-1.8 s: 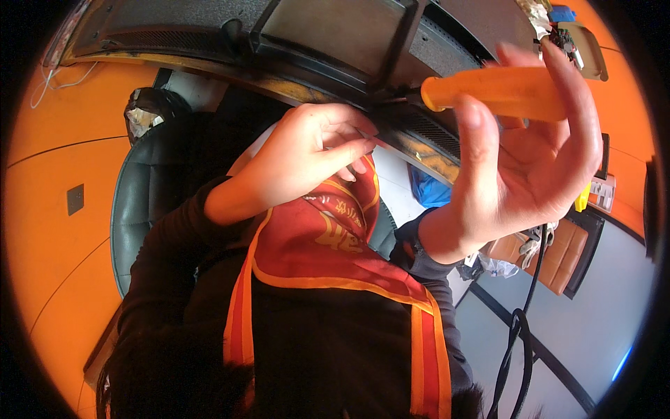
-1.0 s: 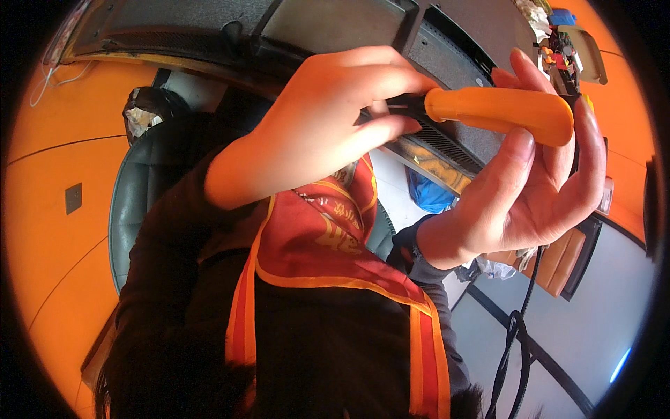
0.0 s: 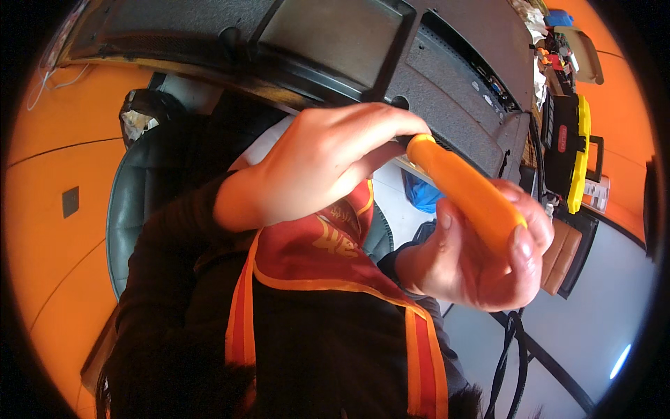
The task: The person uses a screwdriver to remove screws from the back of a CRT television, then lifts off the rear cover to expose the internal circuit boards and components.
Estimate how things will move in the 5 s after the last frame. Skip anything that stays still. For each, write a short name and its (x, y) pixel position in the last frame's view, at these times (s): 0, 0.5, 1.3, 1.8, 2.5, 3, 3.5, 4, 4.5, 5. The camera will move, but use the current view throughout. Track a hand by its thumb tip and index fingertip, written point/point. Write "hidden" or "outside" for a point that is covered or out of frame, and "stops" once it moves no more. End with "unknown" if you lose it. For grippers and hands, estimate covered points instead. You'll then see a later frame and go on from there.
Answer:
yellow-handled screwdriver: (448, 176) (364, 214) (360, 216) (319, 193) (337, 210) (323, 190) (337, 177) (348, 195) (346, 203) (394, 170)
left hand: (392, 149)/(420, 124) (340, 150)/(350, 141) (360, 130)/(373, 141) (358, 133)/(369, 144) (361, 135)/(371, 148) (359, 131)/(371, 143) (357, 127)/(369, 132) (361, 124)/(378, 128) (355, 130)/(367, 136) (240, 101)/(267, 109)
right hand: (423, 202)/(520, 239) (331, 260)/(342, 290) (324, 261)/(340, 291) (302, 240)/(295, 240) (308, 256)/(310, 271) (315, 226)/(306, 224) (327, 206)/(321, 209) (340, 229)/(338, 234) (340, 235)/(336, 239) (410, 184)/(427, 187)

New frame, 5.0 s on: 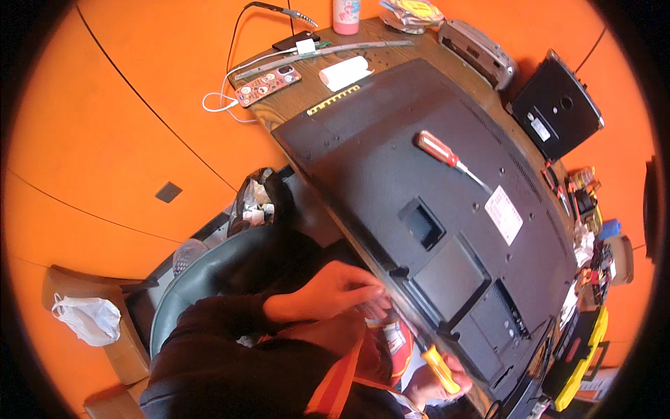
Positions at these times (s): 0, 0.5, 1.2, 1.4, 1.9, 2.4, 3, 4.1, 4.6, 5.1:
yellow-handled screwdriver: (432, 358) (425, 350) (401, 353) (389, 359) (389, 375) (371, 367) (370, 367) (394, 347) (409, 346) (402, 347)
red-handled screwdriver: (450, 158) (450, 158) (450, 158) (450, 158) (450, 158) (450, 158) (450, 158) (450, 158) (359, 55) (297, 86)
left hand: (379, 288)/(388, 299) (350, 49)/(345, 48) unknown
right hand: (438, 370)/(446, 375) (413, 369)/(429, 361) (399, 382)/(425, 369) (376, 382)/(414, 374) (373, 404)/(406, 392) (355, 396)/(393, 386) (354, 398)/(392, 385) (392, 356)/(407, 345) (407, 361)/(427, 346) (397, 360)/(424, 353)

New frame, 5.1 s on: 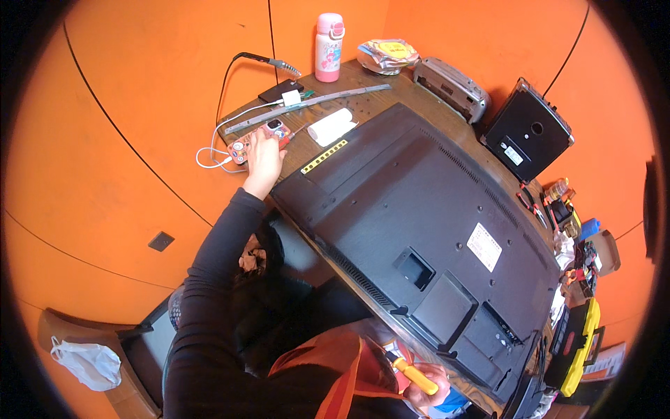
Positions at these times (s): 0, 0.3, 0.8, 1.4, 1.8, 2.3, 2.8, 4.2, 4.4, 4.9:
yellow-handled screwdriver: (408, 370) (410, 371) (445, 398) (519, 392) (567, 373) (584, 280) (577, 280) (576, 266) (579, 271) (579, 264)
red-handled screwdriver: (286, 139) (298, 148) (341, 180) hidden hidden hidden hidden hidden hidden hidden
left hand: (282, 152)/(274, 139) (292, 190)/(297, 165) (363, 304)/(393, 276) (400, 359)/(413, 356) (401, 349)/(417, 329) (395, 363)/(408, 351) (377, 369)/(388, 360) (410, 367)/(397, 363) (399, 369)/(395, 362) (383, 370)/(390, 363)
right hand: (406, 381)/(429, 372) (399, 383)/(441, 368) (441, 388)/(454, 379) (513, 380)/(533, 358) (596, 372)/(599, 351) (602, 292)/(590, 281) (588, 274)/(583, 280) (572, 263)/(585, 255) (586, 260)/(591, 267) (587, 254)/(588, 259)

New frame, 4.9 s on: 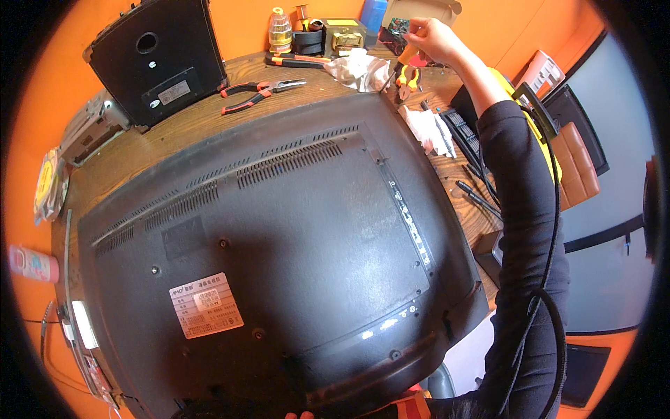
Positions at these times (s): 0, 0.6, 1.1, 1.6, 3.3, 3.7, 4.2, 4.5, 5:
left hand: outside/(320, 414) (325, 417)/(321, 410) (321, 417)/(322, 412) (279, 413)/outside (277, 409)/outside (283, 416)/outside (283, 417)/outside (279, 413)/outside (279, 413)/outside
right hand: (403, 36)/(410, 39) (400, 44)/(412, 43) (401, 44)/(405, 36) (396, 36)/(412, 18) stops

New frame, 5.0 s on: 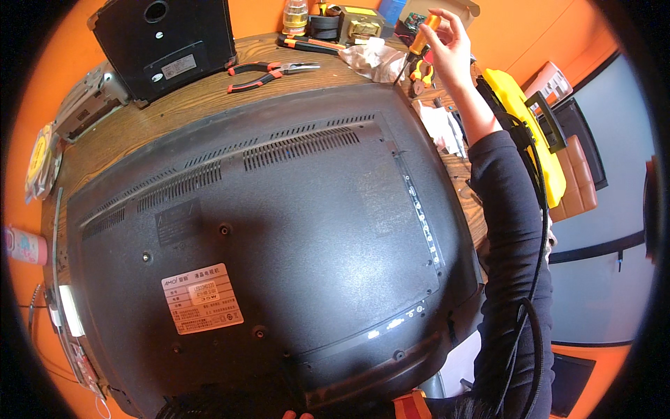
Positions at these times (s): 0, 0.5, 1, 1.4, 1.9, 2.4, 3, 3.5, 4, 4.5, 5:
yellow-handled screwdriver: (419, 44) (423, 47) (436, 39) (422, 48) (357, 212) (318, 236) (451, 206) (457, 205) (458, 259) (416, 360) (533, 312)
left hand: (269, 408)/(275, 418) (269, 409)/(274, 416) (274, 414)/outside outside/(326, 405) (274, 411)/(274, 376) outside/(225, 395) (51, 287)/(62, 301) (24, 273)/(29, 279) (92, 390)/(79, 376) outside/(230, 405) (297, 403)/(265, 383)
right hand: (421, 26)/(430, 11) (425, 27)/(434, 11) (439, 25)/(457, 11) (434, 33)/(446, 32) (361, 166)/(346, 108) (323, 214)/(313, 133) (461, 186)/(444, 169) (466, 188)/(452, 171) (475, 246)/(453, 226) (448, 340)/(430, 302) (551, 298)/(547, 272)

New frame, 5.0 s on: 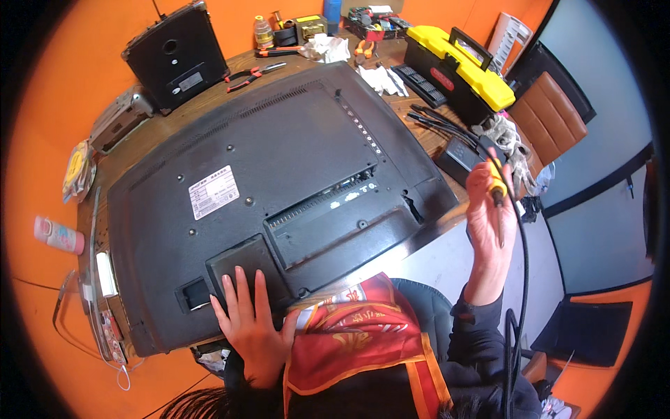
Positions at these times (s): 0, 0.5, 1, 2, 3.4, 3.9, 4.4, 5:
yellow-handled screwdriver: (497, 189) (504, 211) (482, 240) (482, 226) (413, 267) (378, 252) (391, 244) (403, 244)
black television rear cover: (243, 204) (243, 204) (222, 182) (244, 203) (199, 241) (192, 241) (186, 242) (171, 247)
left hand: (291, 311)/(257, 273) (330, 291)/(310, 256) (343, 264)/(319, 220) (354, 275)/(338, 238) (243, 327)/(194, 296) (235, 331)/(202, 310) (202, 337)/(174, 322) (186, 353)/(157, 339)
right hand: (509, 169)/(492, 147) (513, 199)/(502, 185) (492, 214)/(484, 201) (470, 233)/(511, 172) (390, 267)/(379, 243) (380, 261)/(351, 230) (388, 263)/(362, 227) (383, 265)/(366, 224)

